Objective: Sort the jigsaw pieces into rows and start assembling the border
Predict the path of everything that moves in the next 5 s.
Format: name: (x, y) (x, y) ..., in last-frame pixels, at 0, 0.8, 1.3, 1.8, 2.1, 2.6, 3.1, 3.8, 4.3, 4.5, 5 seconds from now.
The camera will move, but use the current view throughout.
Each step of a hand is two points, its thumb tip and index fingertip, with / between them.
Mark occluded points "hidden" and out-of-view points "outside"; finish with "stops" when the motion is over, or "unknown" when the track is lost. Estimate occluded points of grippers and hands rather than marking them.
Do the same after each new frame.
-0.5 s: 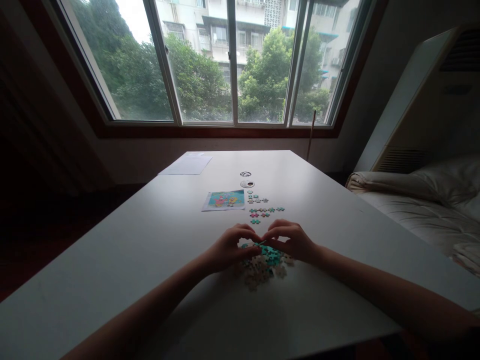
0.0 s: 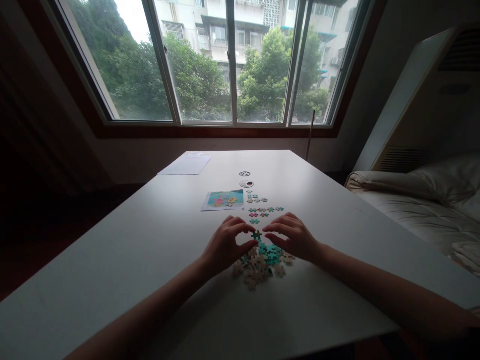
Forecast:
teal-green jigsaw piece: (257, 236) (264, 229) (279, 212) (289, 210) stops
teal jigsaw edge piece: hidden hidden hidden hidden hidden hidden hidden (267, 246) (262, 237) stops
left hand: (257, 242)/(256, 234) (254, 241)/(254, 228) (240, 231)/(239, 234) (240, 233)/(239, 235) (241, 233)/(239, 236) (241, 234)/(239, 236) (240, 232)/(238, 236) (251, 243)/(252, 246) (259, 240)/(258, 243) stops
right hand: (268, 238)/(265, 233) (272, 230)/(269, 229) (286, 213)/(284, 212) (294, 210)/(293, 210) (294, 209)/(292, 209) (292, 210)/(290, 211) (284, 230)/(283, 229) (270, 249)/(269, 246) (264, 241)/(265, 239) (264, 249)/(264, 246) (265, 245)/(263, 238)

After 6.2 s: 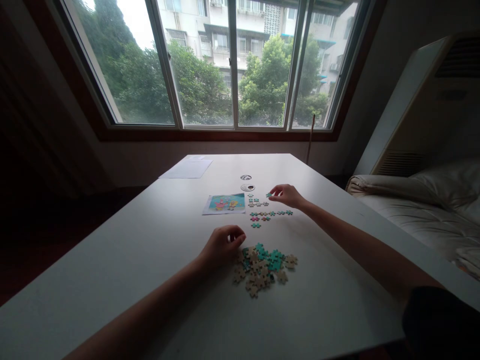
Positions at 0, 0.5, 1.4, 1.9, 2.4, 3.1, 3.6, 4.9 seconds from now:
teal jigsaw piece: hidden hidden hidden (277, 254) (268, 246) (274, 232) (280, 219) (269, 226)
left hand: (243, 236)/(244, 241) (241, 234)/(242, 238) (244, 236)/(244, 240) (248, 236)/(248, 241) (264, 249)/(264, 254) (261, 235)/(259, 242) (255, 234)/(255, 240) (255, 234)/(255, 240)
right hand: (269, 199)/(271, 196) (262, 196)/(263, 195) (272, 245)/(271, 246) (278, 259)/(276, 253) (271, 249)/(273, 246) (282, 234)/(281, 234) (288, 221)/(286, 220) (280, 239)/(272, 237)

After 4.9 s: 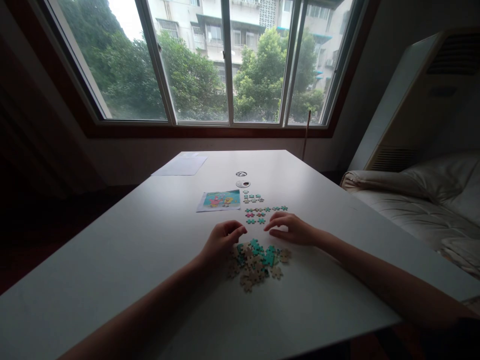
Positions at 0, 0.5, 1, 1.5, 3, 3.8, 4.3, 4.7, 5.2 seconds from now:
teal jigsaw piece: hidden (271, 248) (264, 240) (257, 234) (276, 212) (272, 218) stops
left hand: (246, 228)/(247, 235) (247, 229)/(246, 235) (247, 230)/(246, 237) (256, 243)/(256, 247) (240, 230)/(239, 235) (241, 233)/(240, 237) stops
right hand: (271, 233)/(264, 231) (275, 258)/(271, 252) (274, 253)/(272, 250) (260, 239)/(260, 234) (281, 215)/(281, 214) (278, 218)/(277, 219) (278, 222)/(273, 222) (277, 223)/(271, 223) (265, 241)/(260, 237)

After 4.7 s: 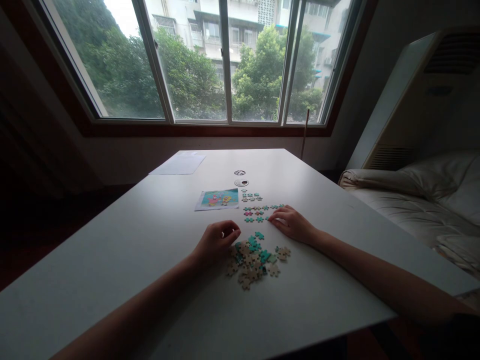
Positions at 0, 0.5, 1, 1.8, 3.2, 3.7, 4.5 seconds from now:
teal jigsaw edge piece: (259, 236) (261, 235) hidden hidden (253, 231) (269, 212) (270, 190)
left hand: (239, 231)/(239, 236) (240, 231)/(240, 236) (240, 231)/(240, 236) (242, 234)/(243, 238) (252, 235)/(250, 242) (241, 230)/(239, 235) (240, 229)/(240, 236)
right hand: (275, 222)/(269, 221) (262, 239)/(257, 235) (269, 239)/(267, 240) (264, 238)/(260, 235) (262, 233)/(260, 232) (277, 215)/(276, 213) (274, 191)/(275, 192)

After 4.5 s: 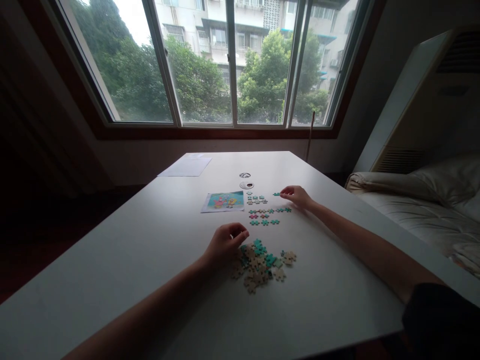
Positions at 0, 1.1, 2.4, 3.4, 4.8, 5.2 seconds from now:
teal jigsaw edge piece: (277, 194) (268, 198) stops
pale jigsaw piece: hidden (278, 261) (279, 262) (261, 238) (274, 198) (270, 201)
left hand: (248, 232)/(248, 239) (248, 232)/(247, 239) (249, 233)/(248, 239) (261, 238)/(260, 244) (244, 230)/(244, 235) (245, 230)/(244, 236)
right hand: (280, 195)/(281, 195) (274, 212)/(274, 212) (285, 266)/(281, 262) (266, 247)/(264, 236) (273, 203)/(274, 200) (272, 202)/(272, 201)

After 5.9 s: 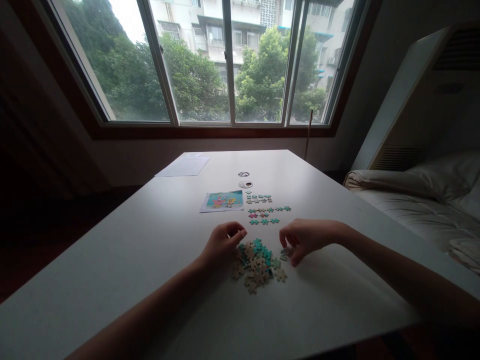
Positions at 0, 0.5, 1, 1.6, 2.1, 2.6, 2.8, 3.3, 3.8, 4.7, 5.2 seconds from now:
tan-backed jigsaw piece: (289, 252) (290, 247) (279, 238) (265, 239) (263, 234) (267, 228) (280, 212) (289, 203) (298, 208) stops
left hand: (246, 231)/(246, 237) (248, 231)/(247, 237) (251, 233)/(251, 238) (261, 239)/(259, 247) (261, 235)/(260, 241) (259, 234)/(258, 241) (250, 231)/(248, 240) stops
right hand: (297, 266)/(287, 250) (293, 253)/(288, 253) (283, 237)/(275, 238) (270, 233)/(267, 231) (271, 237)/(269, 234) (276, 229)/(274, 228) (287, 214)/(285, 215) (296, 204)/(295, 205) (302, 208)/(301, 207) (291, 236)/(288, 233) (290, 262)/(289, 252)

